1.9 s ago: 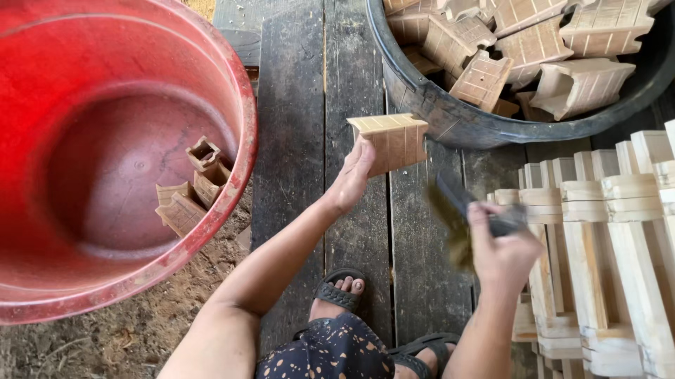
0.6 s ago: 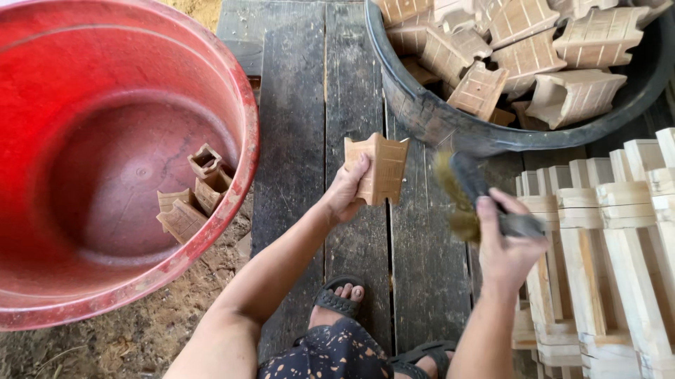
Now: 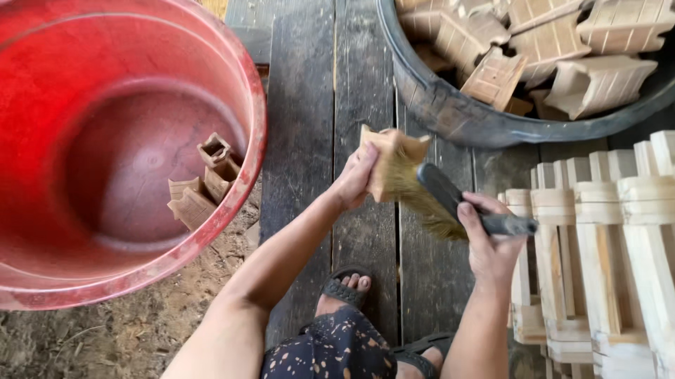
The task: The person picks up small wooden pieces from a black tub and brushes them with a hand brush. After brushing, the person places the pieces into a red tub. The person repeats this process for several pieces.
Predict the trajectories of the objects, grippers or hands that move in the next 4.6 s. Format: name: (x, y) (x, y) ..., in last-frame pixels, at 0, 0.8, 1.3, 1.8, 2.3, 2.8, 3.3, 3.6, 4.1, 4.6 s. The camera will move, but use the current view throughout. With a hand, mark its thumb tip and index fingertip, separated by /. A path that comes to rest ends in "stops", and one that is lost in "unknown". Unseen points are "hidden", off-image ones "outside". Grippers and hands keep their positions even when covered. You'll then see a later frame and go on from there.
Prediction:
hand brush with black handle and yellow bristles: (443, 198) (453, 197) (427, 203) (455, 206) (477, 193) (461, 206) (457, 181) (501, 181) (471, 196) (486, 202)
hollow grooved wooden piece: (392, 163) (390, 172) (393, 168) (390, 174) (389, 172) (408, 176) (399, 177) (392, 183) (383, 169) (391, 176)
left hand: (374, 137)/(391, 140) (359, 145)/(398, 153) (365, 140)/(396, 145) (374, 162)/(404, 159) (376, 158)/(400, 162) (386, 155)/(396, 160) (412, 206)/(390, 132) (401, 200)/(380, 133) (368, 158)/(384, 154) (380, 170)/(390, 166)
right hand: (456, 204)/(466, 198) (481, 215)/(484, 204) (443, 212)/(454, 204) (477, 224)/(482, 213) (504, 223)/(509, 216) (474, 221)/(482, 211) (468, 201)/(481, 197) (513, 195)/(526, 189) (484, 202)/(493, 199) (501, 225)/(511, 220)

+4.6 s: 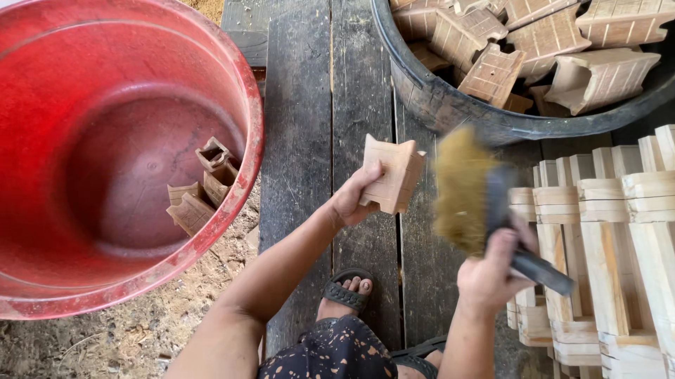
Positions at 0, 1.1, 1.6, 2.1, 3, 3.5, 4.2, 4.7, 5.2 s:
hand brush with black handle and yellow bristles: (487, 200) (402, 199) (385, 181) (413, 177) (407, 187) (383, 192) (381, 193) (455, 161) (454, 220)
hollow grooved wooden piece: (391, 174) (352, 163) (341, 167) (334, 164) (354, 164) (349, 174) (321, 157) (345, 170) (197, 131)
left hand: (379, 168)/(390, 163) (332, 158)/(349, 154) (304, 156)/(341, 154) (322, 184)/(311, 142) (322, 161)/(343, 166) (323, 157)/(349, 161) (304, 153)/(322, 152) (340, 199)/(320, 154) (217, 140)/(176, 128)
right hand: (503, 224)/(513, 218) (426, 220)/(431, 201) (412, 193)/(419, 179) (431, 197)/(445, 187) (421, 195)/(429, 185) (398, 200)/(407, 188) (397, 203)/(405, 197) (452, 175)/(460, 174) (473, 220)/(476, 221)

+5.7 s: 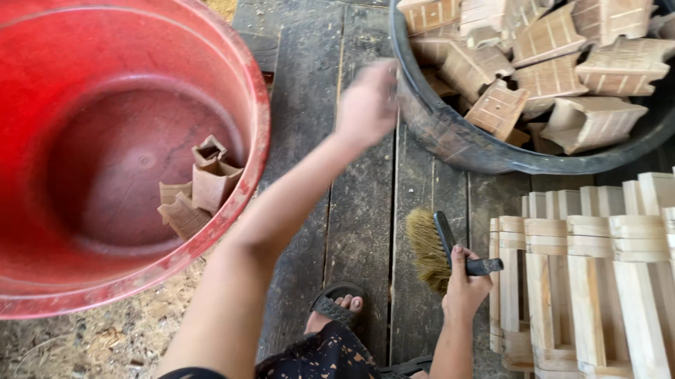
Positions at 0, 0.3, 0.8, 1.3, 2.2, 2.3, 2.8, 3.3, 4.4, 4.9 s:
hand brush with black handle and yellow bristles: (439, 245) (448, 250) (458, 251) (430, 129) (402, 181) (398, 192) (401, 243) (367, 229) (384, 227) (410, 232)
small grooved wooden piece with a hole: (497, 109) (511, 105) (529, 72) (326, 203) (320, 220) (323, 225) (334, 209) (345, 202) (349, 189) (341, 191)
left hand: (395, 100)/(391, 69) (521, 116)/(475, 102) (521, 79)/(490, 45) (327, 227)/(315, 188) (294, 204)/(304, 221) (302, 210)/(308, 219) (328, 197)/(327, 203) (326, 196)/(329, 201) (330, 187)/(328, 188) (334, 193)/(328, 187)
right hand: (460, 248)/(457, 251) (468, 253)/(465, 256) (478, 257)/(477, 261) (444, 120)/(470, 104) (403, 186)/(416, 183) (399, 200)/(413, 198) (401, 247)/(413, 243) (393, 246)/(403, 239) (409, 248)/(417, 243) (430, 241)/(436, 241)

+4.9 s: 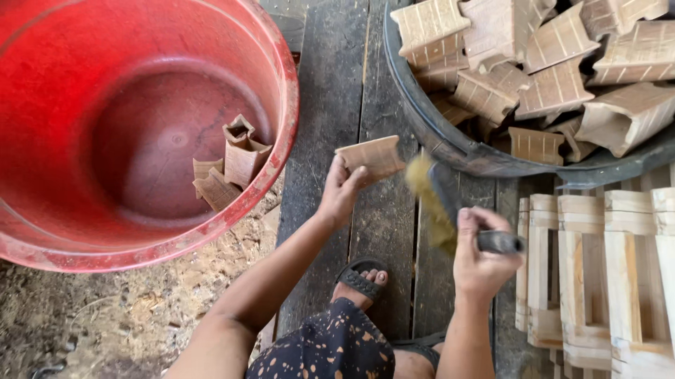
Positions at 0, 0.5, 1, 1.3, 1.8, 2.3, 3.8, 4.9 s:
hand brush with black handle and yellow bristles: (440, 200) (431, 219) (408, 212) (417, 232) (436, 210) (425, 201) (450, 211) (419, 212)
small grooved wooden piece with a hole: (371, 159) (372, 157) (377, 161) (382, 163) (388, 183) (373, 187) (370, 185) (375, 179)
left hand: (363, 162)/(358, 157) (360, 158)/(366, 156) (355, 161)/(371, 165) (381, 169)/(376, 163) (379, 182)/(363, 158) (376, 175)/(369, 156) (363, 160)/(363, 151) (357, 157)/(360, 154)
right hand: (461, 208)/(467, 209) (436, 206)/(446, 216) (425, 203)/(432, 210) (426, 225)/(444, 223) (450, 216)/(452, 210) (436, 214)/(447, 209) (467, 216)/(470, 215) (457, 216)/(459, 215)

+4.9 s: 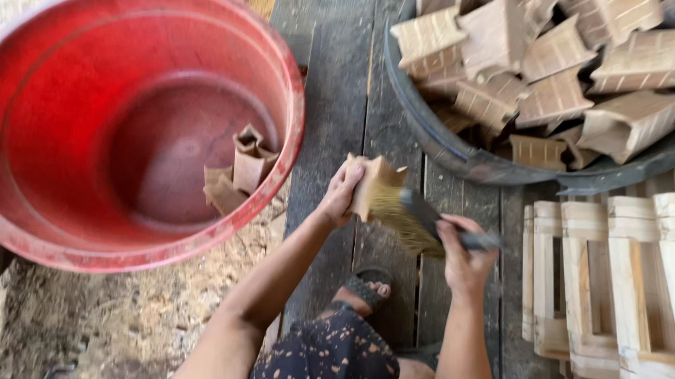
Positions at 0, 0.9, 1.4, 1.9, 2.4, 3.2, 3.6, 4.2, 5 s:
hand brush with black handle and yellow bristles: (418, 218) (433, 217) (429, 206) (438, 221) (446, 199) (477, 207) (425, 216) (411, 217) (454, 207)
small grooved wooden piece with a hole: (376, 187) (358, 186) (361, 194) (367, 195) (374, 175) (364, 190) (362, 198) (371, 189) (364, 188)
left hand: (358, 165)/(362, 163) (344, 172)/(349, 165) (351, 182)/(363, 173) (360, 176)/(355, 161) (373, 182)/(341, 172) (344, 171)/(343, 164) (347, 172)/(356, 165) (363, 169)/(358, 163) (356, 177)/(372, 175)
right hand: (455, 222)/(458, 221) (450, 222)/(454, 220) (443, 214)/(448, 214) (449, 218)/(455, 220) (462, 209)/(461, 218) (495, 218)/(496, 220) (437, 220)/(446, 221) (419, 225)/(427, 221) (465, 216)/(467, 215)

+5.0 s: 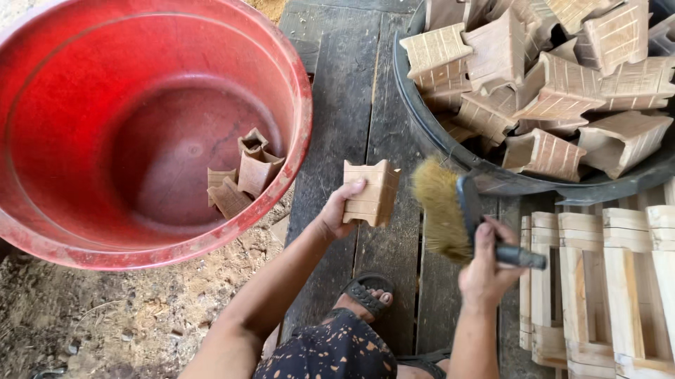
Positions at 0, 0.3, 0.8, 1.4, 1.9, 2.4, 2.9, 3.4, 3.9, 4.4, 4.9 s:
hand brush with black handle and yellow bristles: (459, 214) (435, 226) (466, 210) (434, 215) (448, 230) (442, 229) (437, 230) (447, 226) (422, 209) (436, 211) (463, 221)
small grooved wooden piece with a hole: (370, 193) (379, 191) (378, 190) (379, 185) (377, 188) (371, 188) (396, 200) (368, 200) (379, 198) (371, 188) (365, 186)
left hand: (363, 182)/(377, 181) (360, 176)/(380, 177) (372, 193)/(380, 186) (365, 180)/(383, 184) (359, 181)/(380, 184) (353, 178)/(380, 181) (374, 187)/(382, 190) (350, 182)/(367, 183) (389, 213)/(359, 167) (382, 209)/(348, 161) (359, 184)/(367, 181)
right hand: (469, 223)/(471, 222) (457, 233)/(458, 229) (473, 238)/(472, 230) (464, 238)/(466, 231) (464, 238)/(467, 236) (463, 229)/(464, 226) (456, 235)/(459, 232) (455, 230)/(461, 230) (447, 223)/(456, 219) (460, 225)/(466, 223) (465, 230)/(471, 232)

